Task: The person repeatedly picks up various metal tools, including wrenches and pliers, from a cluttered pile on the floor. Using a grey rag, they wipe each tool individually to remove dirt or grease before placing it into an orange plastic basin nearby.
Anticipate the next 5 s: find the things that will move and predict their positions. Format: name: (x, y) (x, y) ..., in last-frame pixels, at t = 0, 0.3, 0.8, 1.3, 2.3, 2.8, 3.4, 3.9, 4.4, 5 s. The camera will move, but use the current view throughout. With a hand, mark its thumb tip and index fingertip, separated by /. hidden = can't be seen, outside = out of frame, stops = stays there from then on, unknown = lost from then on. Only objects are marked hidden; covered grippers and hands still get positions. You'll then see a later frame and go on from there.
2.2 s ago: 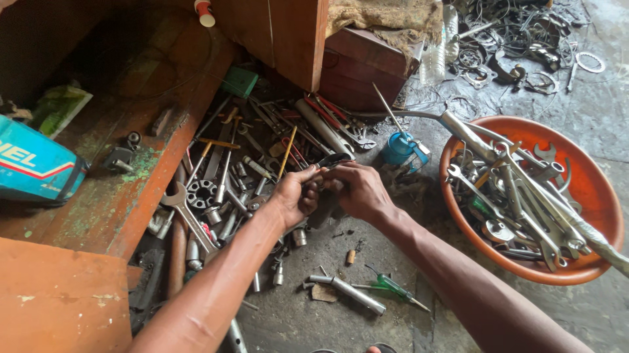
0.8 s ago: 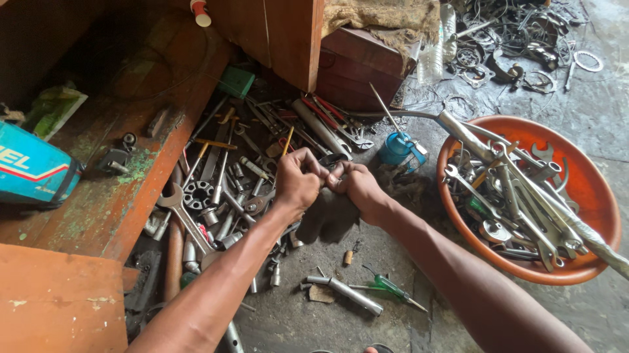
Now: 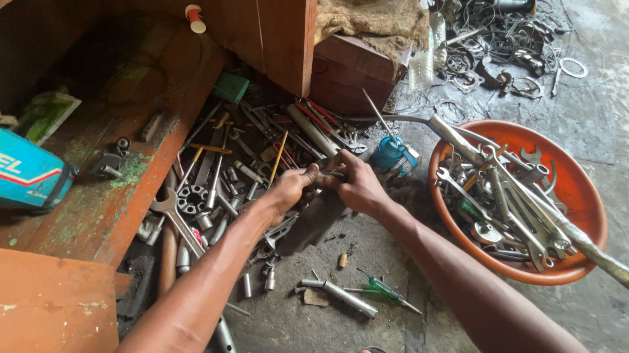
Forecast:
grey rag: (314, 220) (345, 206) (349, 204) (339, 205) (302, 186) (285, 178) (262, 200) (273, 185) (295, 149) (255, 148)
small steel socket: (322, 178) (324, 178) (313, 153) hidden hidden hidden hidden hidden hidden hidden
red-handled pliers: (331, 126) (331, 126) (331, 126) (331, 126) (331, 126) (331, 126) (337, 122) (354, 136) (287, 128) (275, 152)
left hand: (315, 165)/(326, 184) (321, 181)/(325, 180) (313, 163)/(316, 156) (333, 193)/(331, 197) (293, 147)/(305, 157) (269, 144)/(285, 149) (256, 177)/(270, 184) (269, 164)/(279, 165) (308, 166)/(315, 166) (263, 149)/(269, 158)
right hand: (328, 179)/(330, 172) (339, 176)/(335, 170) (351, 157)/(334, 167) (345, 161)/(334, 179) (424, 149)/(411, 141) (361, 148)/(360, 135) (348, 165)/(359, 152) (370, 169)/(366, 174) (314, 153)/(316, 167) (296, 168)/(305, 185)

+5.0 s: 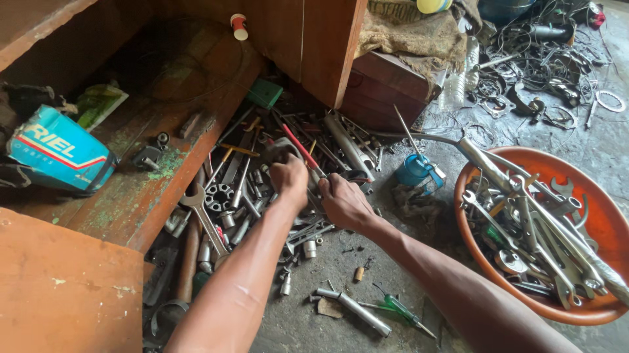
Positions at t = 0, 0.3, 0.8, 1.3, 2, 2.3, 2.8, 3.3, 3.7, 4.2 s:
grey rag: (282, 154) (264, 171) (255, 152) (326, 169) (302, 168) (305, 162) (256, 159) (327, 194) (336, 224) (333, 228)
red-handled pliers: (306, 160) (298, 190) (321, 184) (310, 176) (309, 187) (311, 190) (310, 197) (348, 201) (350, 217) (377, 205)
left hand: (290, 156)/(295, 164) (242, 154)/(248, 164) (232, 135)/(239, 138) (324, 164)/(328, 166) (289, 166)/(294, 173) (280, 159)/(292, 154) (224, 146)/(241, 148) (341, 197)/(324, 209) (352, 212)/(348, 225) (362, 206)/(353, 223)
right hand: (322, 177)/(328, 194) (322, 202)/(327, 219) (342, 197)/(350, 207) (330, 215)/(340, 197) (329, 197)/(332, 206) (333, 199)/(336, 205) (340, 214)/(344, 206) (375, 207)/(382, 194) (355, 164)/(363, 123) (368, 193)/(366, 185)

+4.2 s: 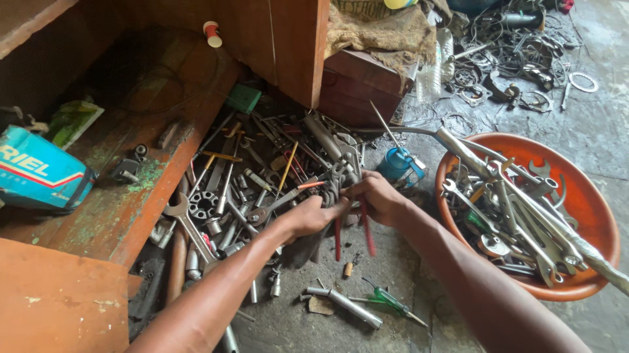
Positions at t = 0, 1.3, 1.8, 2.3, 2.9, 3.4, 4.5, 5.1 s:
grey rag: (314, 227) (321, 199) (304, 187) (307, 188) (276, 166) (231, 170) (253, 184) (258, 175)
red-handled pliers: (354, 201) (315, 225) (306, 204) (304, 210) (299, 226) (301, 207) hidden (527, 237)
left hand: (341, 204)/(334, 221) (335, 182)/(321, 195) (314, 169)/(310, 177) (314, 171)/(315, 182) (288, 160)/(288, 171) (221, 147)/(216, 161) (234, 144)/(255, 157) (233, 152)/(258, 147)
right hand: (348, 190)/(346, 182) (354, 203)/(335, 191) (343, 189)/(334, 178) (339, 202)/(326, 189) (314, 205)/(306, 203) (330, 205)/(304, 192) (471, 200)/(478, 164) (359, 181)/(364, 175)

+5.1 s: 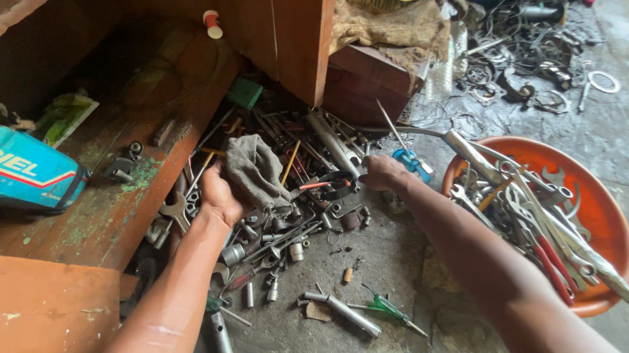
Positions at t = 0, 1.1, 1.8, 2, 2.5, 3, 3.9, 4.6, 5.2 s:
grey rag: (255, 174) (296, 191) (284, 189) (273, 176) (301, 169) (279, 187) (314, 181) (324, 193) (274, 160)
thick steel pipe: (333, 145) (314, 157) (264, 187) (280, 199) (277, 174) (281, 202) (348, 177) (321, 189) (316, 211)
left hand: (229, 150)/(255, 144) (283, 158)/(306, 173) (274, 158)/(277, 168) (258, 152)/(260, 163) (288, 161)/(300, 166) (270, 167)/(269, 172) (295, 163)/(314, 182) (327, 178)/(326, 186) (293, 165)/(286, 176)
right hand: (361, 179)/(366, 173) (335, 173)/(330, 181) (287, 215)/(302, 226) (316, 213)/(304, 227) (309, 192)/(301, 218) (306, 228)/(315, 226) (335, 161)/(326, 173) (333, 220)/(331, 210) (324, 238)/(324, 225)

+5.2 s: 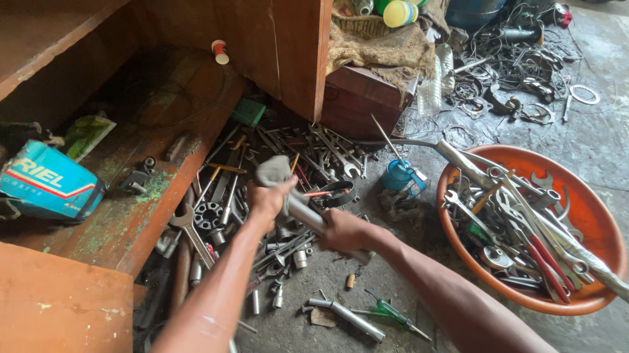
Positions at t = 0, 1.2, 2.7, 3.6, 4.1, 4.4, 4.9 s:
grey rag: (274, 174) (270, 184) (292, 173) (270, 183) (296, 188) (297, 192) (285, 187)
thick steel pipe: (314, 220) (516, 178) (535, 202) stops
large open-ended wrench: (336, 152) (336, 152) (336, 152) (334, 164) (313, 163) (287, 168) (275, 182)
left hand: (292, 178)/(286, 189) (270, 177)/(273, 177) (295, 159)/(293, 163) (264, 158)/(268, 168) (299, 173)/(308, 186) (304, 175)/(308, 179) (279, 169)/(280, 175)
right hand: (323, 246)/(323, 234) (501, 190)/(521, 183) (355, 187)/(361, 181) (352, 169)/(359, 175) (326, 185)/(321, 186) (313, 197)/(302, 194) (303, 203)/(304, 210)

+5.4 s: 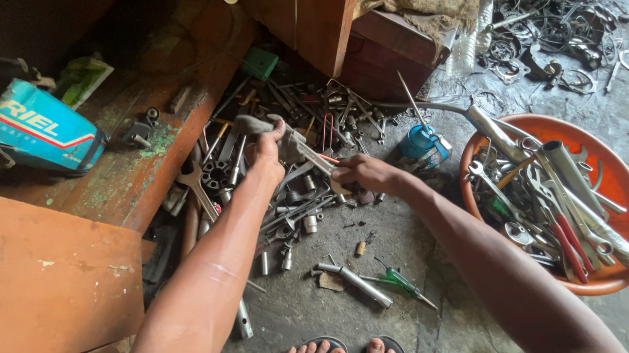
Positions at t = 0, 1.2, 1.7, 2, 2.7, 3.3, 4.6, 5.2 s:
grey rag: (270, 134) (300, 142) (318, 154) (305, 140) (267, 121) (293, 157) (310, 163) (244, 159)
large open-ended wrench: (311, 157) (326, 118) (382, 117) (345, 151) (313, 170) (314, 165) (329, 168) (386, 147)
left hand: (282, 123)/(285, 128) (273, 134)/(299, 132) (327, 146)/(318, 171) (307, 128)/(316, 138) (305, 124)/(286, 141) (272, 117)/(294, 142) (320, 157)/(304, 178) (223, 128)/(236, 130)
right hand: (336, 174)/(333, 184) (339, 116)/(351, 126) (363, 118)/(355, 131) (342, 144)/(333, 164) (315, 198)/(312, 182) (333, 195)/(327, 181) (347, 187)/(342, 177) (390, 161)/(392, 149)

